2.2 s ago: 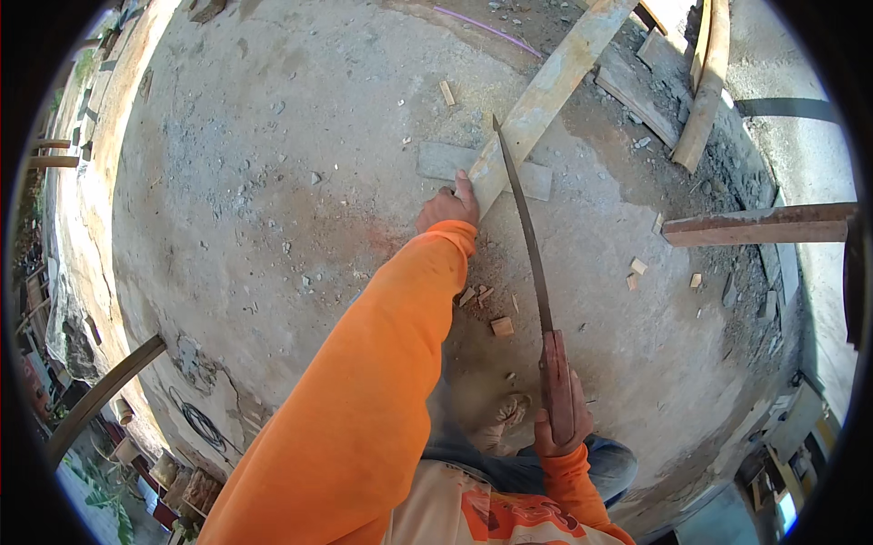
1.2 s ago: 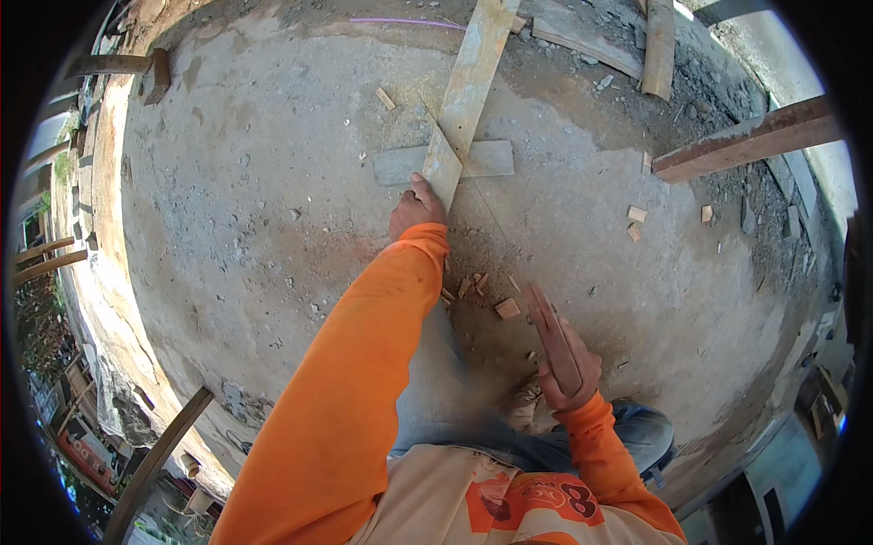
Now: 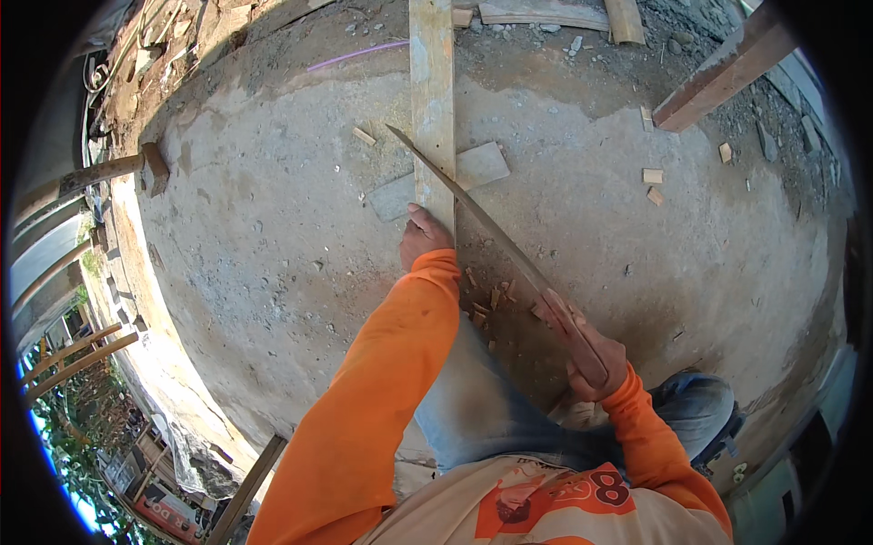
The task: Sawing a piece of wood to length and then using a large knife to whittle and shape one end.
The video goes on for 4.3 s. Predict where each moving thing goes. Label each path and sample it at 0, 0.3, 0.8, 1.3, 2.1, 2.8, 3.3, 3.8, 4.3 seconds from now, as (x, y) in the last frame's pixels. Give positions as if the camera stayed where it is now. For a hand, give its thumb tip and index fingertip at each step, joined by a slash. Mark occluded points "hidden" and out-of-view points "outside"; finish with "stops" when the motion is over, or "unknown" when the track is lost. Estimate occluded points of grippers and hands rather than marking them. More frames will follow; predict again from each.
hand saw with wooden handle: (510, 251) (463, 145) (500, 197) (535, 232) (498, 142) (598, 249) (605, 191) (632, 236) (632, 236)
short wooden piece with angled end: (438, 218) (464, 206) (449, 219) (437, 220) (454, 215) (445, 208) (437, 246) (497, 283) (556, 256)
long pale wooden plank: (432, 57) (465, 44) (448, 61) (437, 29) (466, 29) (444, 30) stops
left hand: (412, 204)/(429, 224) (440, 194)/(454, 215) (424, 200)/(437, 219) (414, 199)/(426, 216) (439, 191)/(448, 220) (418, 197)/(429, 216) (382, 183)/(422, 186) (480, 317)/(470, 293) (461, 318)/(482, 265)
right hand: (581, 353)/(561, 306) (522, 253)/(514, 198) (553, 315)/(549, 261) (567, 342)/(564, 289) (503, 248)/(504, 188) (642, 355)/(655, 300) (610, 283)/(609, 241) (524, 235)/(521, 222) (662, 242)/(642, 209)

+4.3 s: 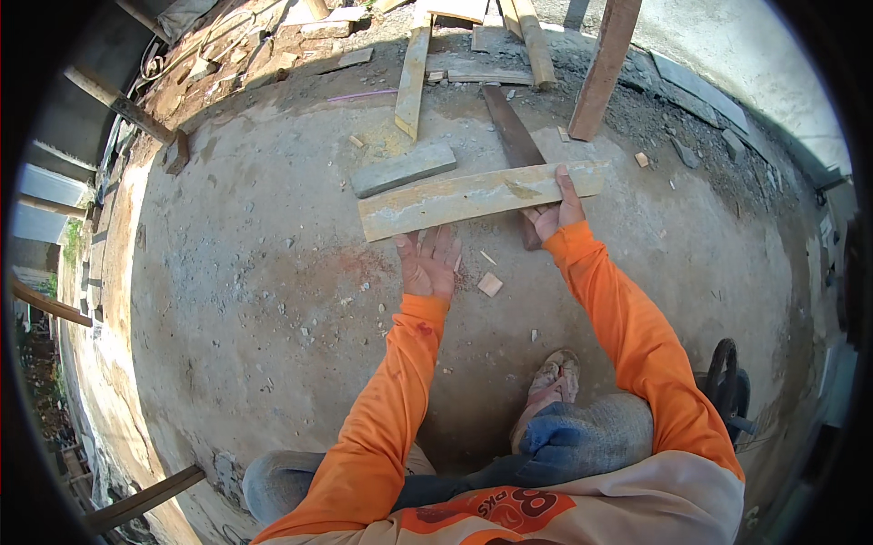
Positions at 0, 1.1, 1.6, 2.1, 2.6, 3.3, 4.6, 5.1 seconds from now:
short wooden piece with angled end: (480, 195) (515, 180) (498, 170) (476, 182) (469, 186) (463, 208) (507, 250) (435, 213)
large knife with dark handle: hidden hidden hidden hidden hidden hidden (730, 452) (716, 467)
brown knife sheath: hidden hidden hidden hidden hidden hidden (718, 437) (706, 454)
left hand: (399, 236)/(422, 225) (361, 236)/(362, 191) (345, 206)/(355, 175) (354, 205)/(356, 198) (338, 220)/(368, 191) (374, 210)/(385, 214) (473, 264)/(486, 257) (378, 206)/(403, 221)
right hand: (562, 170)/(548, 169) (629, 181)/(600, 148) (590, 168)/(566, 140) (575, 163)/(562, 151) (612, 160)/(576, 161) (569, 171)/(561, 188) (644, 258)/(639, 254) (732, 487)/(731, 483)

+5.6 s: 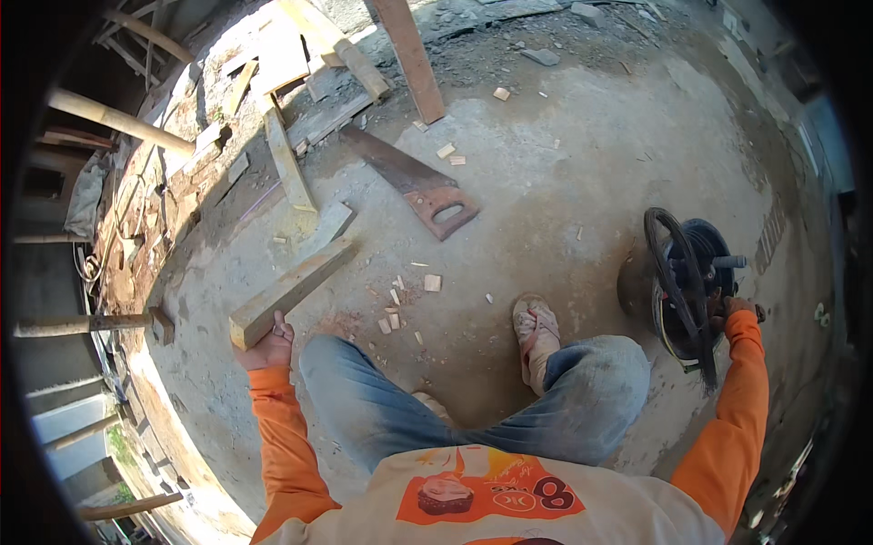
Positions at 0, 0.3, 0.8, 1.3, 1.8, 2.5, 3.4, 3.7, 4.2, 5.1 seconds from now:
short wooden piece with angled end: (292, 290) (284, 298) (277, 310) (290, 299) (323, 255) (287, 254) (321, 283) (291, 297) (256, 278) (258, 301)
large knife with dark handle: (724, 305) (750, 307) (815, 261) (726, 257) (365, 204) (374, 293) (569, 189) (572, 233) (489, 112) (279, 293)
brown knife sheath: (715, 305) (735, 302) (802, 216) (723, 225) (335, 181) (221, 253) (564, 217) hidden hidden (569, 280)
left hand: (235, 324)/(254, 304) (232, 328)/(249, 306) (220, 343)/(251, 321) (234, 324)/(240, 315) (273, 225)/(298, 236) (197, 240)/(210, 255) (310, 315)/(297, 295) (229, 320)/(244, 310) (200, 286)/(215, 288) (202, 349)/(222, 329)
right hand: (717, 317)/(728, 309) (761, 319)/(780, 329) (814, 308)/(813, 335) (725, 308)/(711, 339) (412, 262)/(441, 251) (414, 318)/(427, 288) (559, 238)/(581, 233) (553, 262)/(574, 271) (441, 177)/(438, 180) (304, 328)/(316, 317)

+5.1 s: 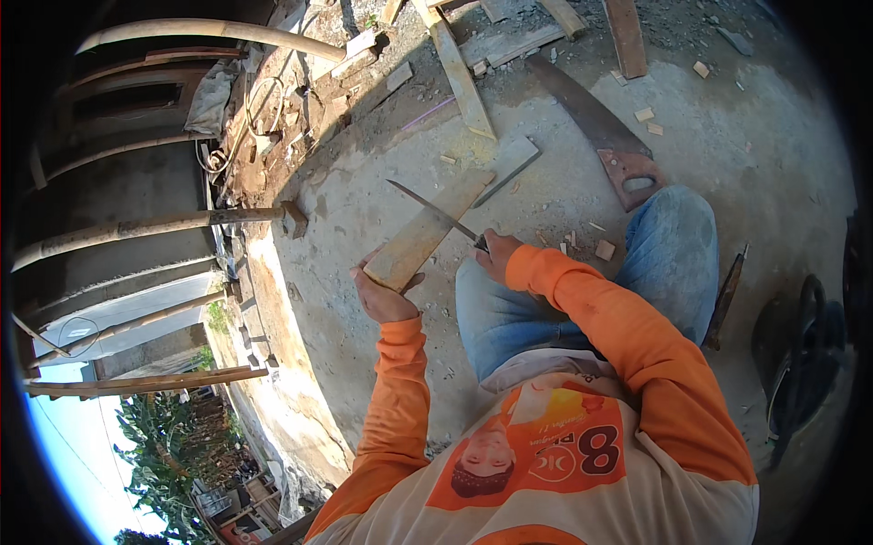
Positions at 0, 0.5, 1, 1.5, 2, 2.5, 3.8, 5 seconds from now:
short wooden piece with angled end: (427, 229) (422, 232) (424, 233) (435, 228) (435, 232) (457, 260) (428, 226) (414, 209)
large knife with dark handle: (443, 215) (434, 216) (436, 208) (498, 190) (496, 193) (489, 186) (425, 232) (419, 213)
left hand: (350, 272)/(377, 251) (348, 278)/(373, 259) (347, 272)/(373, 256) (350, 271)/(376, 253) (364, 269)/(391, 250) (411, 315)/(427, 289) (367, 256)/(359, 247) (336, 239)/(347, 240)
right hand: (470, 265)/(484, 254) (475, 251)/(490, 242) (472, 244)/(484, 237) (500, 226)/(510, 226) (514, 238)/(523, 227) (475, 221)/(496, 226) (476, 256)/(484, 243) (465, 253)/(475, 237)

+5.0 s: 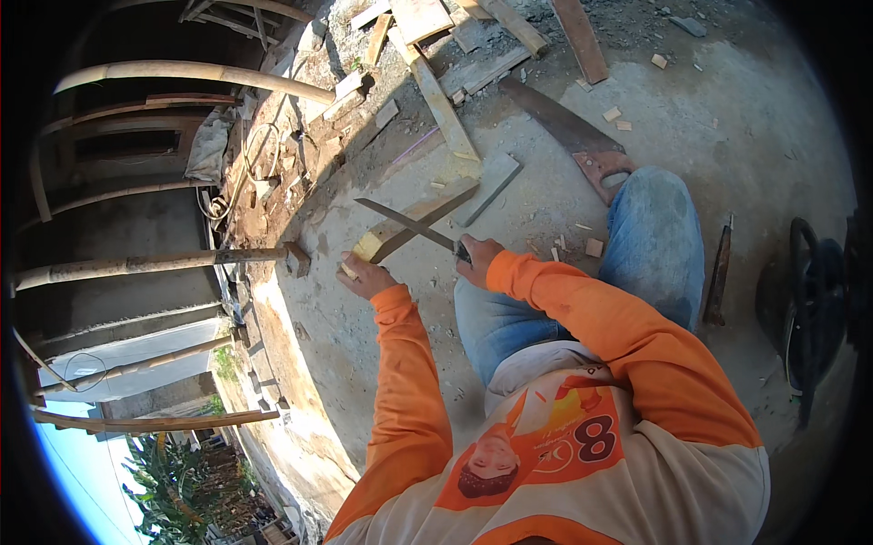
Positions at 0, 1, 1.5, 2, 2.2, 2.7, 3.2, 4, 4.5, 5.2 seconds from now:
short wooden piece with angled end: (412, 223) (416, 233) (414, 248) (413, 248) (412, 246) (416, 247) (417, 248) (413, 251) (413, 247) (417, 241)
large knife with dark handle: (417, 228) (506, 202) (451, 240) (404, 260) (393, 271) (394, 276) (395, 278) (393, 277) (426, 238) (473, 216)
left hand: (341, 253)/(351, 256) (343, 274)/(356, 267) (341, 288)/(366, 270) (367, 276)/(355, 284) (365, 281)/(350, 286) (362, 286)/(352, 294) (356, 285)/(363, 289) (357, 286)/(350, 293) (336, 284)/(356, 282) (338, 272)/(342, 282)
right hand: (463, 261)/(472, 246) (515, 227)/(530, 216) (484, 273)/(493, 252) (444, 289)/(448, 271) (442, 286)/(448, 268) (440, 289)/(446, 272) (447, 283)/(456, 269) (454, 273)/(461, 262) (466, 262)/(474, 251) (497, 245)/(505, 238)

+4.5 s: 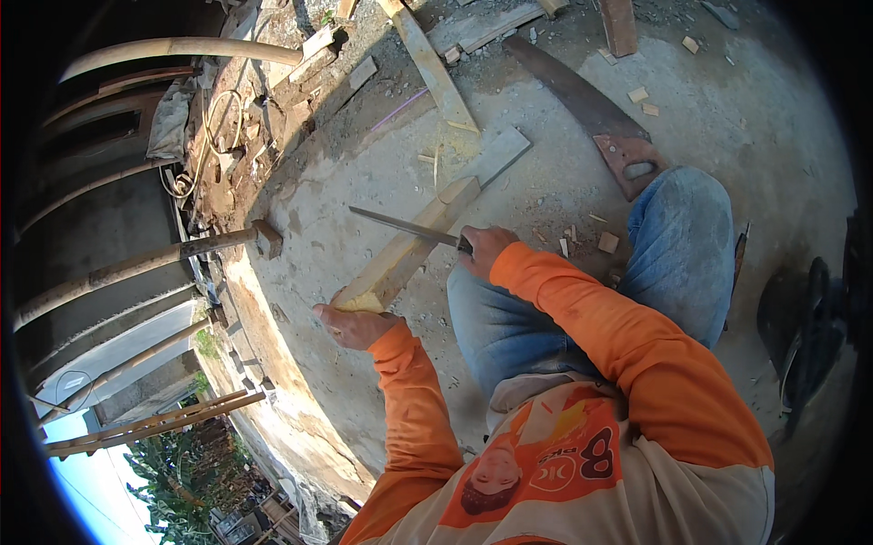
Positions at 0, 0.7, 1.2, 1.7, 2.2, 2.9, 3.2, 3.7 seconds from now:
short wooden piece with angled end: (408, 249) (411, 240) (406, 241) (406, 242) (409, 242) (398, 238) stops
large knife with dark handle: (419, 230) (472, 199) (456, 214) (455, 214) (498, 201) (372, 257) (395, 236) (419, 217)
left hand: (317, 306)/(340, 295) (318, 293)/(323, 293) (309, 293)/(324, 287) (308, 295)/(321, 287) (309, 301)/(325, 287) (332, 293)/(338, 288) (328, 299)/(336, 291) (329, 296)/(328, 290)
right hand: (468, 259)/(476, 245) (501, 235)/(509, 226) (502, 233)/(510, 225) (505, 233)/(514, 227) (520, 230)/(529, 225) (424, 288)/(435, 268) (437, 274)/(448, 261) (445, 262)/(456, 249)

